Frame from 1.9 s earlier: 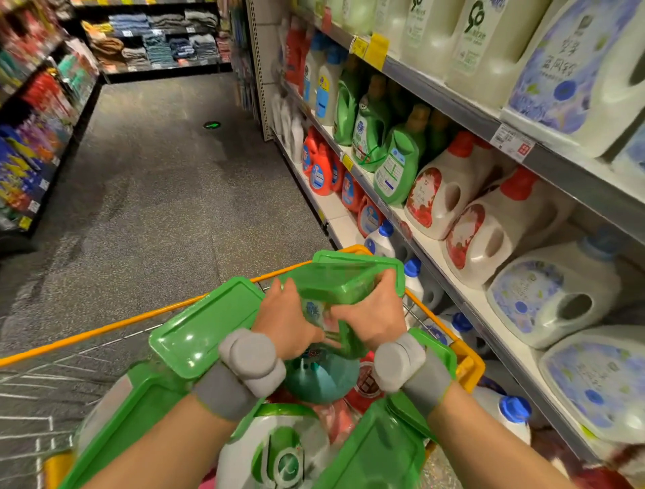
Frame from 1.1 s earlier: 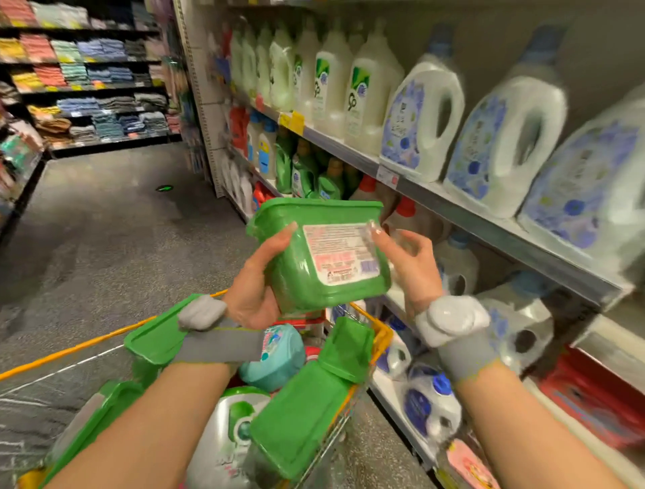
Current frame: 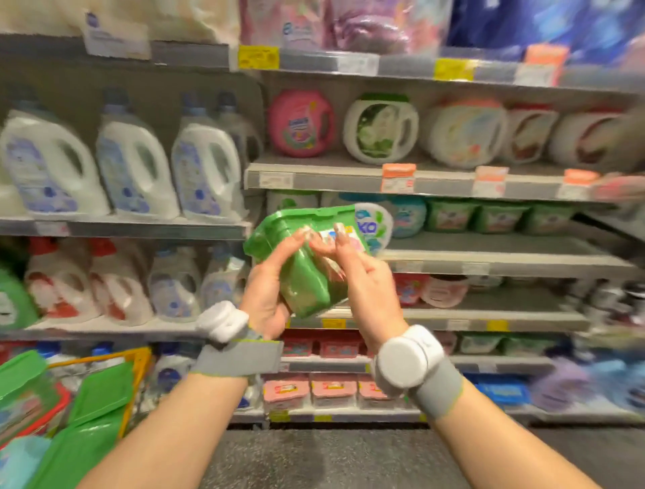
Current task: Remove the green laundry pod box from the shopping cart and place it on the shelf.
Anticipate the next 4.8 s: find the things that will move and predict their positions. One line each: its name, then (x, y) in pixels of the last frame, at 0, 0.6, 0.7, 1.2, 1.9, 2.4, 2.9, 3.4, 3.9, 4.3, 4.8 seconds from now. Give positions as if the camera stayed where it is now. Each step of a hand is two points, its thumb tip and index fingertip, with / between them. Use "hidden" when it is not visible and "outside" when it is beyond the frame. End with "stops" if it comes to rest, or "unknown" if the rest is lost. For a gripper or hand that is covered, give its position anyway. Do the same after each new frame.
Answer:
green laundry pod box: (307, 258) (544, 326) (565, 337) (577, 339) (569, 326) (543, 295) (508, 291) stops
left hand: (316, 234)/(327, 239) (540, 314)/(517, 307) (557, 332)/(541, 321) (561, 333)/(550, 324) (566, 323)/(550, 315) (545, 300)/(525, 291) (502, 296)/(497, 292) (500, 290)/(490, 288) (523, 285)/(523, 285) (570, 267)/(557, 273) (444, 374)/(423, 387)
right hand: (342, 237)/(318, 245) (561, 311)/(540, 306) (581, 327)/(563, 316) (590, 334)/(575, 325) (574, 322)/(562, 314) (552, 285)/(534, 281) (522, 283)/(506, 282) (516, 283)/(503, 284) (540, 286)/(540, 285) (568, 257)/(568, 253) (441, 338)/(444, 331)

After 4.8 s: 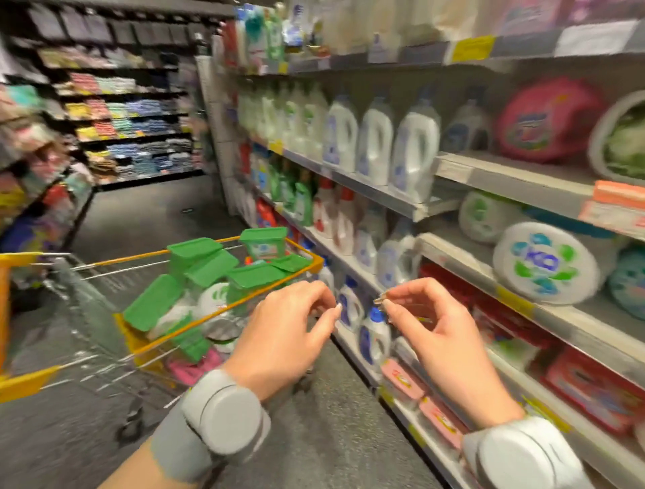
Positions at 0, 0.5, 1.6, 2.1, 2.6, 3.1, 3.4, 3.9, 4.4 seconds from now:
green laundry pod box: (254, 283) (254, 283) (243, 280) (255, 234) (325, 220) (492, 336) outside outside outside
left hand: (335, 306)/(328, 311) (240, 250)/(238, 250) (226, 261)/(216, 268) (228, 205)/(241, 222) (321, 191)/(330, 206) (494, 285)/(503, 303) outside outside outside
right hand: (375, 302)/(378, 297) (270, 240)/(271, 236) (262, 250)/(270, 255) (275, 208)/(267, 219) (350, 195)/(348, 212) (571, 318)/(550, 326) outside outside outside

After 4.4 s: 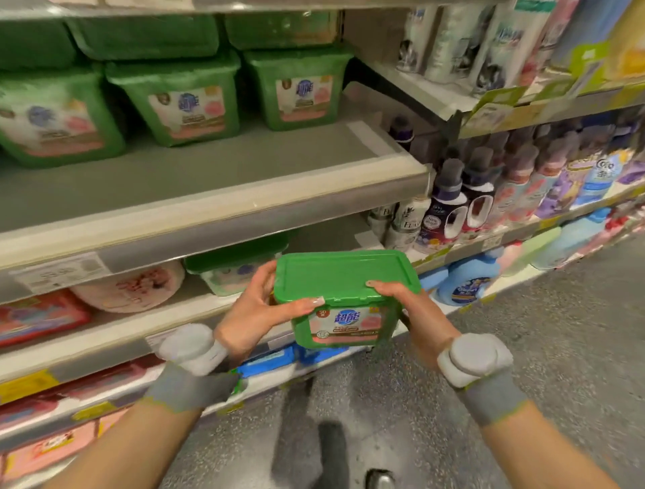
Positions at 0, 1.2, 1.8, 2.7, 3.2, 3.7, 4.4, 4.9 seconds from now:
green laundry pod box: (345, 300) (340, 238) (349, 231) stops
left hand: (324, 309)/(299, 262) (326, 237)/(308, 228) (314, 250)/(304, 251) unknown
right hand: (371, 288)/(368, 273) (354, 218)/(360, 205) (345, 229)/(342, 226) unknown

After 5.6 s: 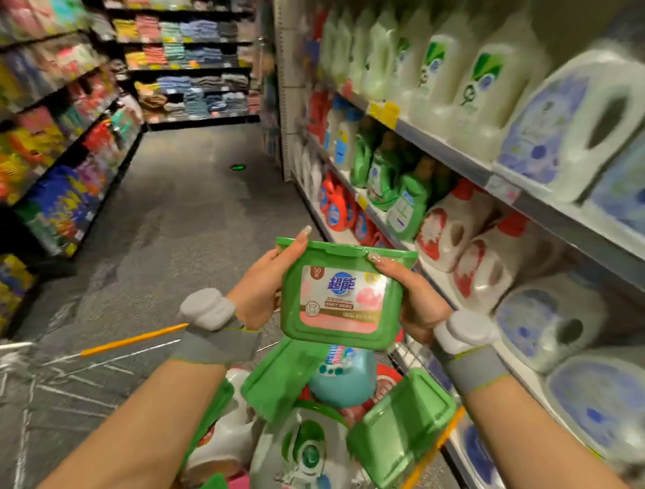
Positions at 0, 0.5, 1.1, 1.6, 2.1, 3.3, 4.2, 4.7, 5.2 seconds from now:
green laundry pod box: (343, 294) outside hidden hidden hidden hidden hidden hidden hidden
left hand: (315, 239)/(328, 256) (627, 397)/(588, 381) unknown
right hand: (373, 263)/(354, 264) outside unknown

